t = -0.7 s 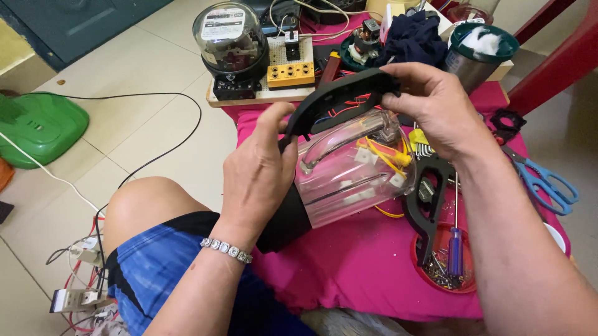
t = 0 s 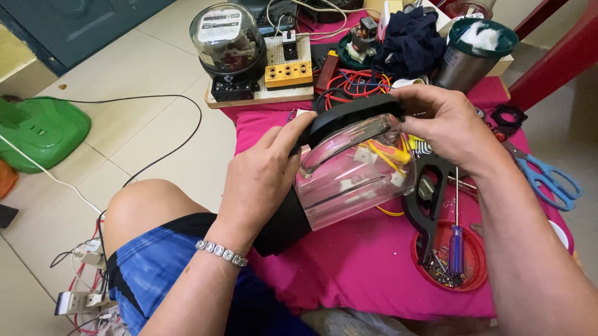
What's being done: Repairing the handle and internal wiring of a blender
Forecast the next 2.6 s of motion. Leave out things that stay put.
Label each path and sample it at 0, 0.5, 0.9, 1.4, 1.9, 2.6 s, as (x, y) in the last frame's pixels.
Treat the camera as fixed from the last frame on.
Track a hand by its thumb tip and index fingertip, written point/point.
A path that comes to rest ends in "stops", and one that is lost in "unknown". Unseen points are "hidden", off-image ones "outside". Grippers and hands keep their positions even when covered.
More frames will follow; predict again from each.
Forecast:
black plastic blender handle cover: (349, 112) (355, 118) (356, 115) (352, 104) (341, 96) (342, 98)
left hand: (295, 156)/(309, 112) (298, 159)/(318, 117) (300, 164)/(319, 117) (300, 155)/(315, 108) (286, 144)/(303, 95) (286, 149)/(304, 100)
right hand: (392, 125)/(387, 100) (407, 131)/(393, 97) (405, 143)/(398, 95) (387, 141)/(394, 89) (380, 136)/(390, 87) (382, 135)/(389, 91)

